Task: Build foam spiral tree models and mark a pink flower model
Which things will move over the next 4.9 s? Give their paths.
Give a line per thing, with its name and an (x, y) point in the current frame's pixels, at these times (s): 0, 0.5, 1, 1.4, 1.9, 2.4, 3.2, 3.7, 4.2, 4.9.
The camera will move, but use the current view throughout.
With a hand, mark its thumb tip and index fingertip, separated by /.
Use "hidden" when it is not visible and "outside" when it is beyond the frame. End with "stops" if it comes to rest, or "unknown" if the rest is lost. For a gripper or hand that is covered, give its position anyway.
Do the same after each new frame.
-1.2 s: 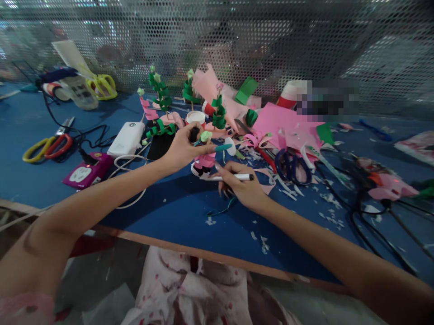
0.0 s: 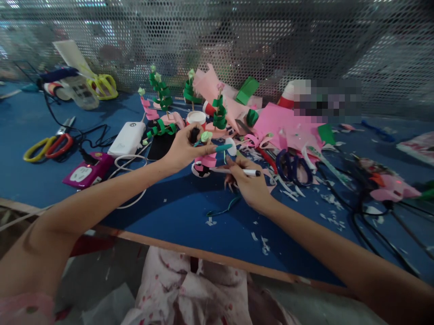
pink foam spiral tree with star top and black base: (204, 159) (205, 159) (204, 159) (205, 159) (204, 158) (205, 158) (204, 159) (204, 159) (203, 158) (211, 165)
right hand: (221, 162)/(231, 179) (223, 161)/(231, 177) (225, 159)/(233, 176) (225, 160)/(233, 176) (226, 159)/(234, 176) (228, 158)/(234, 174) (224, 159)/(231, 176) (223, 160)/(230, 177) (240, 152)/(238, 167) (235, 155)/(240, 173)

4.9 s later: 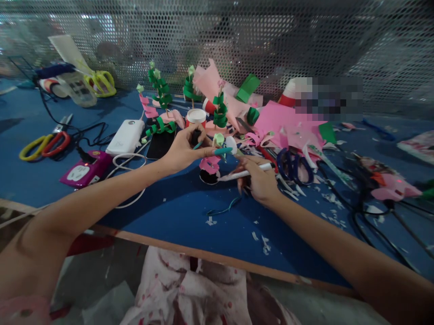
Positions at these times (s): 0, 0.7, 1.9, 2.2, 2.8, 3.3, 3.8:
white marker pen: (247, 172) (248, 173) (240, 177) (243, 183) (242, 180) (240, 182) (244, 177)
right hand: (236, 154)/(240, 172) (233, 157)/(239, 178) (226, 164)/(236, 180) (227, 168)/(239, 187) (225, 167)/(238, 187) (226, 166)/(237, 185) (228, 164)/(240, 183)

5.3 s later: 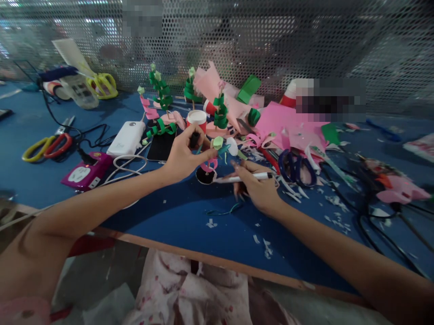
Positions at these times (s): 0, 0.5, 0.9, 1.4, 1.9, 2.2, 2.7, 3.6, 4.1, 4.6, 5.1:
white marker pen: (245, 178) (245, 178) (247, 175) (245, 175) (240, 182) (243, 177) (238, 183) (236, 182) (243, 180) (245, 173) (249, 174)
right hand: (232, 162)/(241, 182) (234, 160)/(241, 180) (233, 161)/(242, 181) (231, 162)/(238, 181) (227, 166)/(235, 184) (226, 166)/(235, 184) (226, 167)/(232, 185) (223, 168)/(233, 185) (229, 164)/(235, 183) (231, 162)/(237, 180) (239, 159)/(245, 178)

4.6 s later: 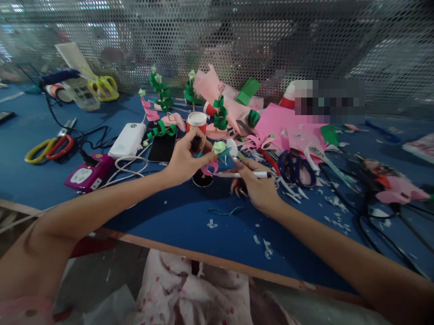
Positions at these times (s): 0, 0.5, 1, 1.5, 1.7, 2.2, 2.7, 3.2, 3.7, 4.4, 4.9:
white marker pen: (245, 174) (249, 175) (243, 175) (243, 175) (247, 177) (238, 183) (241, 178) (237, 181) (237, 181) (242, 175) (242, 173)
left hand: (226, 159)/(197, 151) (224, 154)/(198, 146) (223, 158)/(202, 143) (221, 158)/(202, 139) (222, 160)/(201, 142) (223, 160)/(203, 141) (222, 159)/(203, 142) (224, 160)/(198, 144) stops
right hand: (230, 163)/(237, 181) (239, 160)/(245, 179) (230, 162)/(240, 180) (228, 163)/(238, 181) (230, 164)/(239, 183) (224, 169)/(236, 186) (227, 166)/(236, 183) (222, 172)/(232, 189) (223, 172)/(231, 190) (227, 163)/(239, 182) (227, 161)/(236, 179)

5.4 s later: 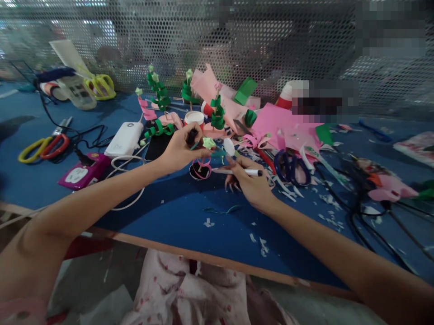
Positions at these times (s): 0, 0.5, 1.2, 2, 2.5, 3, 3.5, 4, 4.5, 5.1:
white marker pen: (240, 172) (239, 175) (240, 175) (236, 178) (238, 178) (238, 177) (242, 174) (240, 174) (240, 176) (231, 178)

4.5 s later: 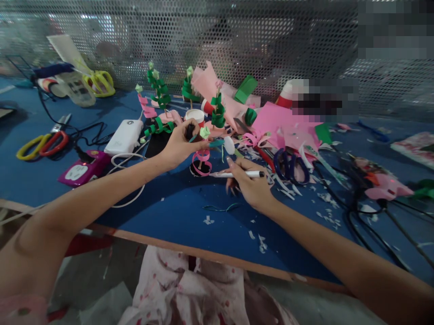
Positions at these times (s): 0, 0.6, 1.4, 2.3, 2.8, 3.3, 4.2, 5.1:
pink foam spiral tree with star top and black base: (202, 158) (201, 157) (196, 150) (196, 150) (171, 107) (165, 52) (172, 87) (175, 98)
white marker pen: (240, 174) (231, 176) (233, 168) (239, 166) (243, 163) (245, 163) (171, 50) (196, 49)
black marker cap: (189, 131) (189, 130) (180, 124) (181, 124) (153, 78) (140, 16) hidden (158, 47)
left hand: (213, 145)/(193, 136) (215, 148)/(191, 134) (208, 135)/(183, 127) (205, 136)/(184, 129) (177, 91)/(160, 81) (159, 32)/(145, 21) (171, 81)/(165, 67) (162, 74)/(160, 57)
right hand: (228, 159)/(235, 180) (221, 166)/(229, 180) (224, 157)/(228, 171) (232, 153)/(233, 169) (239, 150)/(235, 164) (241, 150)/(236, 165) (169, 58)/(170, 54) (181, 58)/(187, 58)

